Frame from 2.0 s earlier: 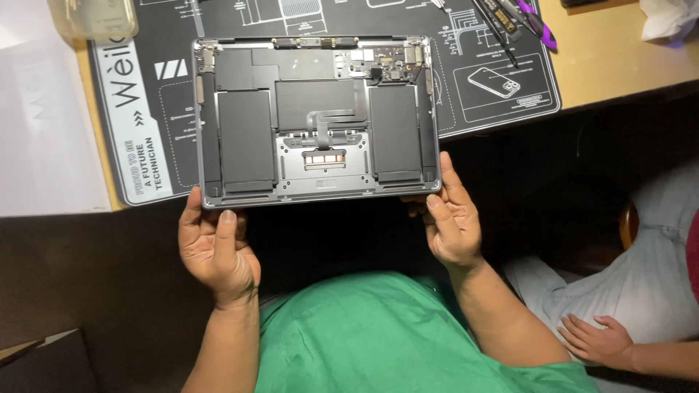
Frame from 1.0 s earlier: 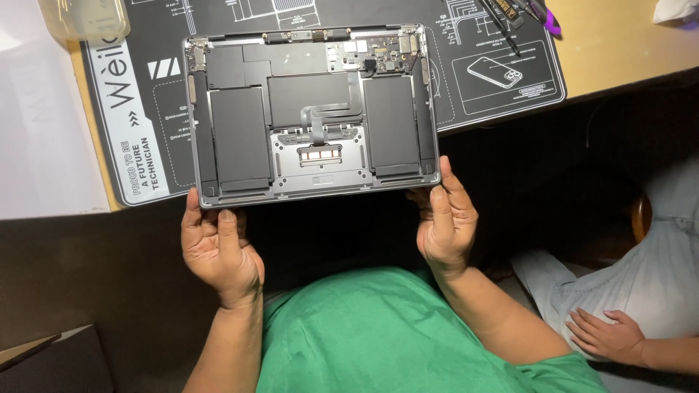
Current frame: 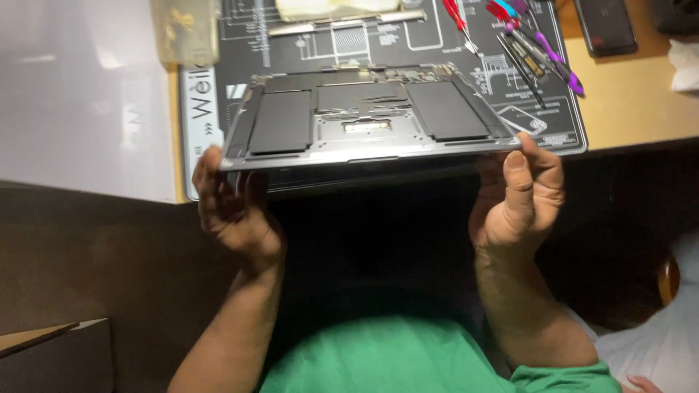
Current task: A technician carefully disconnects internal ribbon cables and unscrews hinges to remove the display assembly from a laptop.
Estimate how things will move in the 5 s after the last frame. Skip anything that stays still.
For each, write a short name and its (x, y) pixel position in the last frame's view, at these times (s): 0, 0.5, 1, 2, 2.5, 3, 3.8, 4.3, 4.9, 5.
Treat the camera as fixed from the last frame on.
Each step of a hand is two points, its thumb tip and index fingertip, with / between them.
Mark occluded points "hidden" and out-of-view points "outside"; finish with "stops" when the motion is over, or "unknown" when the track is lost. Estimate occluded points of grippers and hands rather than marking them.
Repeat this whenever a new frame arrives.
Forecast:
gray laptop with bottom cover removed: (363, 115) (362, 105) (355, 69) (352, 75) (348, 68) (347, 72) (361, 123) (361, 129) (357, 102) (357, 105)
left hand: (260, 174)/(214, 158) (234, 104)/(196, 99) (216, 61)/(182, 52) (340, 26)/(297, 70) (342, 5)/(324, 52) (344, 12)/(317, 63) (346, 122)/(351, 126) (301, 132)/(293, 158) (308, 94)/(306, 109) (308, 90)/(303, 109)
right hand: (512, 157)/(519, 144) (544, 59)/(553, 61) (387, 61)/(411, 19) (327, 59)/(356, 32) (316, 47)/(353, 15) (317, 53)/(359, 26) (346, 129)/(379, 126) (347, 135)/(382, 130) (335, 102)/(370, 80) (334, 101)/(371, 82)

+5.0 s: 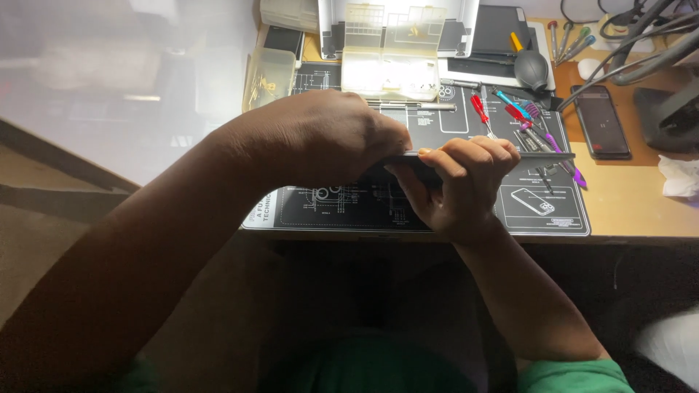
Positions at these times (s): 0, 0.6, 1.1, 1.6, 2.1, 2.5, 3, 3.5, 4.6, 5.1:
gray laptop with bottom cover removed: (412, 167) (410, 172) (404, 149) (408, 133) (408, 122) (412, 116) (410, 172) (394, 200) (396, 218) (418, 205)
left hand: (377, 151)/(369, 164) (389, 162)/(370, 166) (395, 111)/(367, 127) (378, 114)/(365, 111) (421, 105)/(379, 74) (438, 112)/(373, 92) (384, 166)/(369, 182) (363, 219)/(352, 211) (342, 218)/(356, 209) (406, 227)/(423, 223)
right hand: (391, 161)/(426, 152) (393, 168)/(427, 163) (377, 152)/(425, 124) (382, 131)/(421, 90) (552, 119)/(552, 107) (475, 171)/(481, 158) (489, 183)/(490, 172) (509, 209)/(507, 191) (509, 243)/(494, 229) (517, 248)/(492, 226)

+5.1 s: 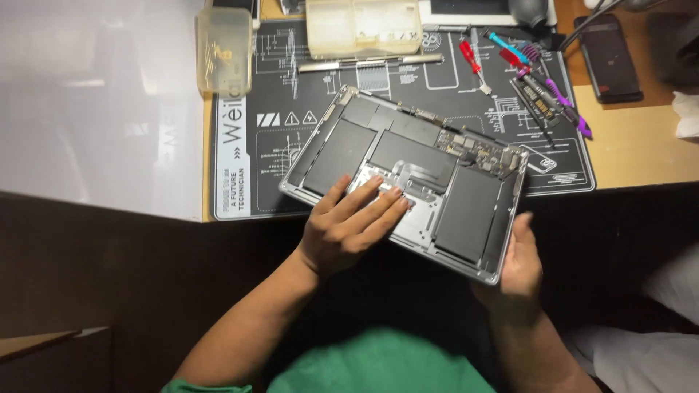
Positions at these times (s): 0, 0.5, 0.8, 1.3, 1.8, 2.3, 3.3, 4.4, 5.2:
gray laptop with bottom cover removed: (404, 180) (396, 179) (364, 182) (358, 137) (395, 107) (504, 104) (520, 107) (522, 116) (539, 98)
left hand: (392, 207)/(409, 201) (353, 255)/(329, 204) (331, 242)/(221, 163) (387, 225)/(225, 103) (450, 226)/(382, 34) (551, 256)/(589, 71) (546, 251)/(609, 109) (570, 236)/(618, 162) (510, 249)/(481, 141)
right hand: (516, 218)/(488, 195) (487, 209)/(476, 200) (478, 209)/(447, 197) (443, 165)/(401, 167) (436, 202)/(424, 225) (637, 203)/(628, 165) (617, 203)/(627, 193) (595, 220)/(618, 185) (556, 188)/(544, 189)

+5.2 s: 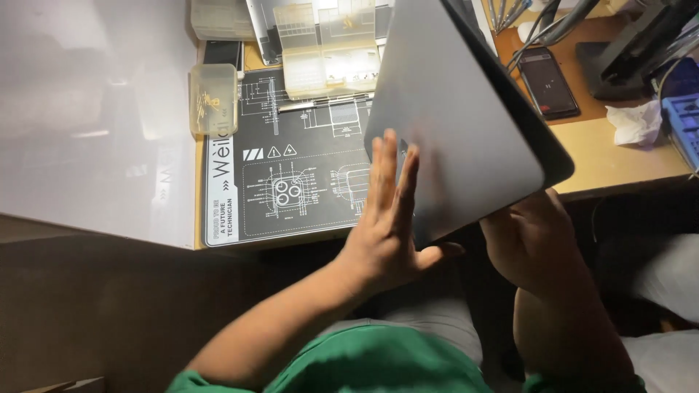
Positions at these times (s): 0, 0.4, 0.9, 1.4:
gray laptop with bottom cover removed: (459, 120) (482, 116) (388, 167) (366, 181)
left hand: (461, 250)/(414, 157) (441, 245)/(427, 184) (338, 227)/(355, 213) (321, 224)/(329, 201)
right hand: (483, 191)/(477, 193) (541, 184)/(539, 193) (439, 225)/(444, 200) (418, 216)/(408, 195)

